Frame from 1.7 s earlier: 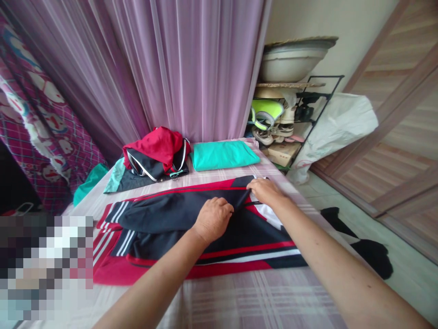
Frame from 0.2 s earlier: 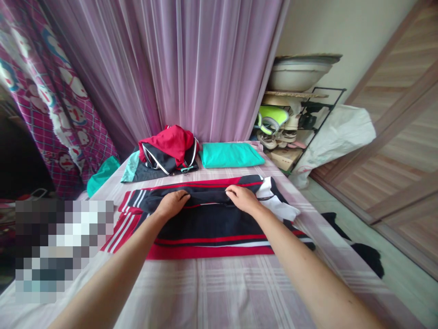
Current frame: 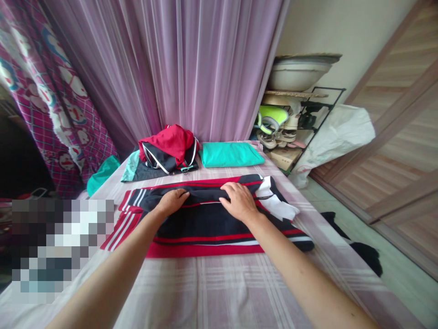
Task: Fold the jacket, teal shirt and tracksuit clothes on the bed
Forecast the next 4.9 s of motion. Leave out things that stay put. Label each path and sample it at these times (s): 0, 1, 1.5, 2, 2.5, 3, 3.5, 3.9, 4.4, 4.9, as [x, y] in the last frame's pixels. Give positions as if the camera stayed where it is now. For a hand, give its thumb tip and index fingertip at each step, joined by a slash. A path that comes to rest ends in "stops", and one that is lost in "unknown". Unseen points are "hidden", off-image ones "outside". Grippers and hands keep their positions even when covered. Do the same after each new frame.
red and navy track jacket: [205, 218] [204, 218] [203, 216] [208, 217] [213, 216] [214, 216] [214, 216] [207, 215] stops
left hand: [189, 193]/[187, 198] [188, 190]/[188, 198] [189, 191]/[187, 195] [211, 195]/[213, 191] [215, 190]/[214, 191] [217, 195]/[218, 194] [199, 207]/[198, 195] [185, 202]/[182, 189] [172, 199]/[167, 189] [173, 200]/[168, 190]
right hand: [221, 196]/[220, 189] [210, 195]/[203, 192] [233, 188]/[229, 184] [226, 190]/[228, 192] [231, 193]/[229, 197] [238, 194]/[234, 197] [236, 180]/[233, 174] [220, 201]/[221, 191] [210, 193]/[211, 185] [231, 178]/[234, 172]

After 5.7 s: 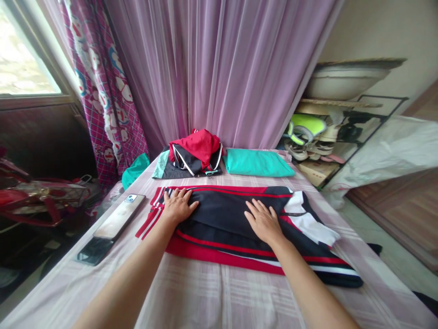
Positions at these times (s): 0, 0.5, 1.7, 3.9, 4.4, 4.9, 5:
red and navy track jacket: [229, 227] [229, 227] [231, 223] [261, 222] [261, 226] [255, 227] [256, 226]
left hand: [199, 201]/[194, 191] [185, 200]/[186, 194] [153, 222]/[151, 218] unknown
right hand: [247, 212]/[245, 202] [261, 226]/[258, 216] [268, 237]/[263, 226] [289, 233]/[284, 220] [276, 232]/[275, 219] [307, 242]/[321, 232] [308, 239]/[312, 229]

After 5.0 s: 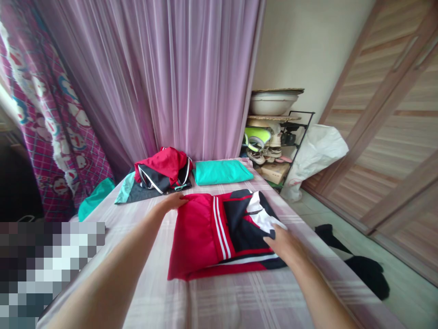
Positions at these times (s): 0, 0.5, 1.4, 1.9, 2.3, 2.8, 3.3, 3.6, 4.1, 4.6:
red and navy track jacket: [224, 234] [197, 231] [192, 245] [192, 246] stops
left hand: [189, 201]/[184, 204] [152, 241]/[150, 239] [151, 265]/[147, 267] [160, 244]/[157, 236] [156, 245]/[151, 227] [159, 258]/[167, 243] [131, 305]/[141, 295] [134, 305]/[150, 282] [143, 290]/[155, 269] [139, 300]/[143, 295]
right hand: [267, 235]/[270, 224] [220, 181]/[219, 174] [218, 222]/[216, 212] [218, 224]/[217, 211] [216, 226]/[215, 214] [204, 246]/[200, 233] [233, 249]/[233, 254] stops

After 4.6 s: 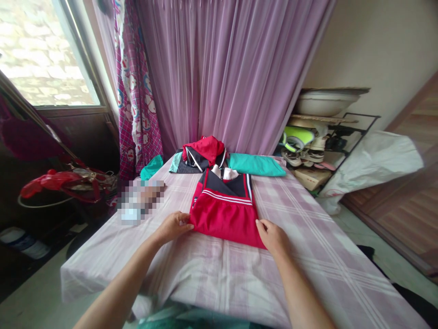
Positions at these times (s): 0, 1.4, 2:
left hand: [192, 226]/[193, 225] [196, 238]/[205, 217] [194, 208]/[195, 208]
right hand: [258, 221]/[256, 226] [258, 244]/[251, 229] [273, 221]/[263, 214]

